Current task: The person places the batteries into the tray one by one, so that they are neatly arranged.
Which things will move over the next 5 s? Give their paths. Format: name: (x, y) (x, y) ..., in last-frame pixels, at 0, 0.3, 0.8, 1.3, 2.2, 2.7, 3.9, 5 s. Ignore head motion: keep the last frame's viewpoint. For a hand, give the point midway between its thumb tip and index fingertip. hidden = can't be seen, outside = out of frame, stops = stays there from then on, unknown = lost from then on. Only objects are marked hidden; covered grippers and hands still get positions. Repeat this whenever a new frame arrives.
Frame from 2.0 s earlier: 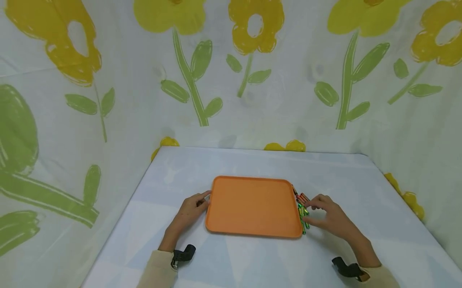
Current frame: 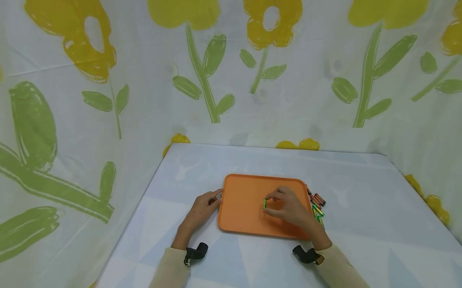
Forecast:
green and yellow battery: (264, 204) (257, 203) (246, 201) (237, 199) (226, 197) (224, 197) (228, 198) (228, 198)
right hand: (263, 208) (255, 207) (245, 206) (234, 202) (223, 201) (223, 201) (256, 201) (299, 213)

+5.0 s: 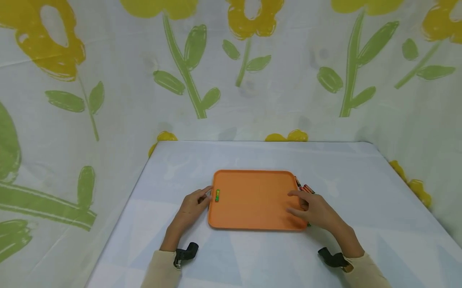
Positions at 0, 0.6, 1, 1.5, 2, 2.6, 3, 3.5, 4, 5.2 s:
green and yellow battery: (308, 221) (308, 221) (308, 221) (308, 221) (309, 221) (305, 210) (289, 201) (274, 197) (260, 196) (235, 194)
right hand: (287, 206) (303, 210) (306, 215) (307, 221) (307, 223) (304, 214) (288, 206) (273, 202) (258, 200) (232, 197)

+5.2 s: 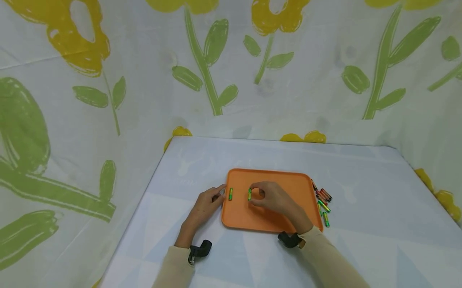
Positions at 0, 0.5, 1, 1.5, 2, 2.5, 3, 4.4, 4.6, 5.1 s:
green and yellow battery: (250, 194) (242, 196) (237, 194) stops
green and yellow battery: (326, 220) (326, 220) (326, 220) (326, 220) (326, 220) (326, 220) (326, 220) (326, 220) (326, 219) (321, 211)
right hand: (247, 198) (240, 199) (235, 198) (233, 198) (236, 197) (259, 200) (288, 208) (324, 221) (323, 220) (319, 213)

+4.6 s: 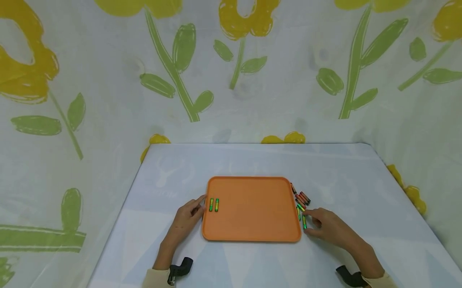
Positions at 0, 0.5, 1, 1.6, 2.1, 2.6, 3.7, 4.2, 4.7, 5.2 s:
green and yellow battery: (305, 222) (299, 215) (290, 214) (280, 212) (271, 208) (256, 207) (232, 204) (225, 204) (221, 205) (219, 205)
right hand: (302, 224) (297, 218) (288, 218) (279, 216) (270, 212) (255, 210) (229, 209) (222, 207) (218, 207) (217, 206)

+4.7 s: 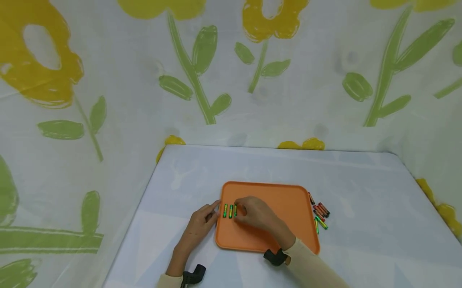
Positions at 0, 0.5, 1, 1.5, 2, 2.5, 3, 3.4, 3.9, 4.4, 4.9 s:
green and yellow battery: (317, 226) (317, 226) (317, 226) (317, 226) (317, 226) (317, 226) (317, 226) (319, 224) (305, 219) (288, 214) (272, 213)
right hand: (233, 214) (232, 213) (254, 210) (289, 214) (309, 218) (315, 223) (315, 227) (317, 226) (304, 222) (286, 217) (270, 216)

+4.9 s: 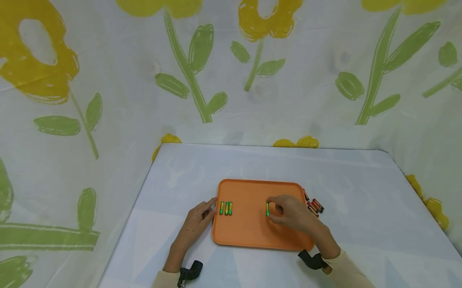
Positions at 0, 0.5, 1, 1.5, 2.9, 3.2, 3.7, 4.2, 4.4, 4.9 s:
green and yellow battery: (268, 209) (257, 208) (248, 208) (241, 207) (234, 208) stops
right hand: (266, 212) (255, 212) (246, 211) (239, 211) (235, 208) (245, 208) (274, 212) (301, 213) (307, 216) (315, 220)

